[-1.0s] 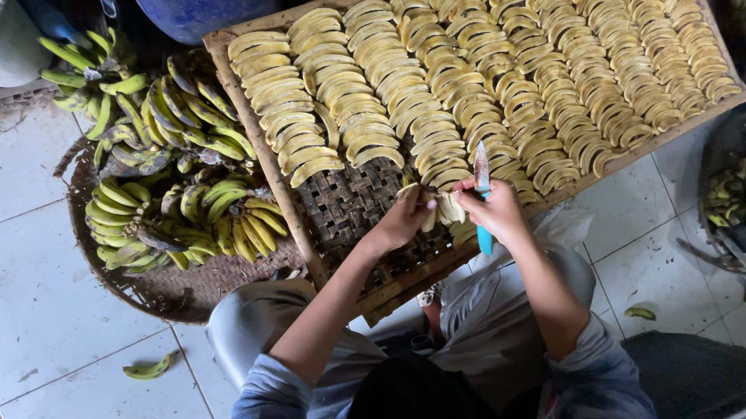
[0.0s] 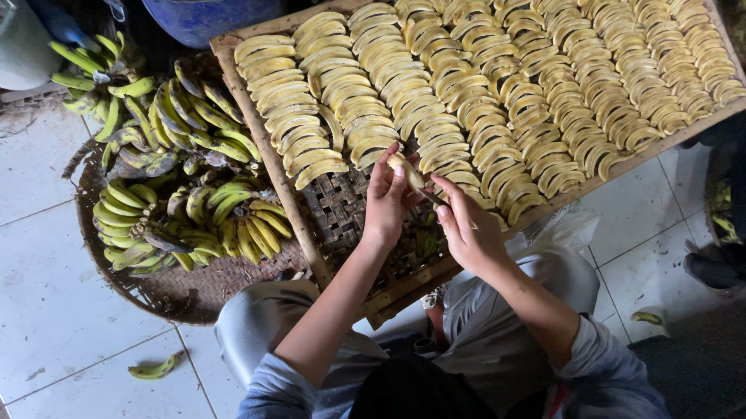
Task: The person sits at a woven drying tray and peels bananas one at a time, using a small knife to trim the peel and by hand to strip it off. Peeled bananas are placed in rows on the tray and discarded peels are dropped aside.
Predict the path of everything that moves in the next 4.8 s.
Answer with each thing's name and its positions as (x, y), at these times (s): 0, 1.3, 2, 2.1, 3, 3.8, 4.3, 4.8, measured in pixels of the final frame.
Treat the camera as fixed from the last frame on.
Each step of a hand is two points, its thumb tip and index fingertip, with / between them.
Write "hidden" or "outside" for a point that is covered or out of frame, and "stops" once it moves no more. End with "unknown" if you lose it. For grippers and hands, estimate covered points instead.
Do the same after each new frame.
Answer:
small knife with teal handle: (436, 199) hidden hidden (429, 190) (411, 121) (351, 135) (349, 139) (393, 139)
peeled banana: (406, 170) (428, 196) (430, 206) (421, 194) (329, 153) stops
left hand: (398, 172)/(397, 151) (403, 172)/(424, 177) (418, 193)/(425, 184) (406, 187)/(414, 174) (303, 148)/(302, 134) (302, 147)/(285, 136) (304, 147)/(290, 138) (311, 148)/(301, 140)
right hand: (444, 208)/(440, 178) (444, 200)/(430, 173) (434, 211)/(418, 197) (422, 193)/(412, 181) (394, 112)/(403, 112) (327, 144)/(342, 144) (330, 140)/(341, 138) (370, 146)/(389, 142)

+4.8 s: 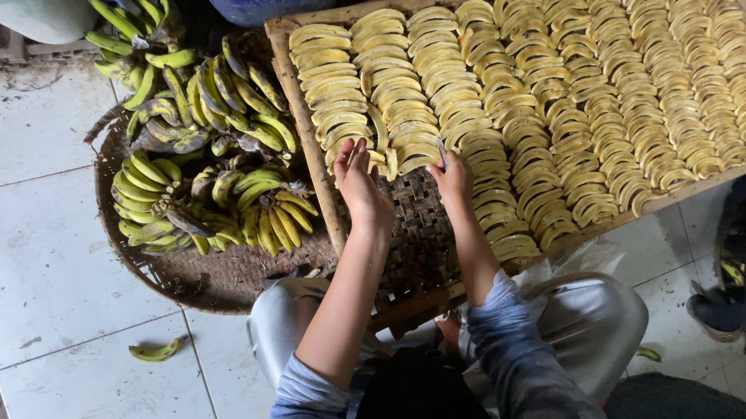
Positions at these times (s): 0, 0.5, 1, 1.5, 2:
small knife with teal handle: (443, 152) (443, 163) (480, 194) (520, 228) (535, 228)
peeled banana: (371, 158) (375, 161) (453, 163) stops
small unpeeled banana: (453, 201) (453, 201) (453, 201) (484, 196) (495, 206)
left hand: (361, 151)/(350, 141) (368, 147)/(363, 139) (435, 159)/(430, 157) (483, 192)/(487, 189) (474, 190)/(488, 190)
right hand: (417, 156)/(438, 155) (418, 161)/(435, 163) (440, 217)/(459, 194) (498, 204)/(492, 199) (509, 221)/(513, 206)

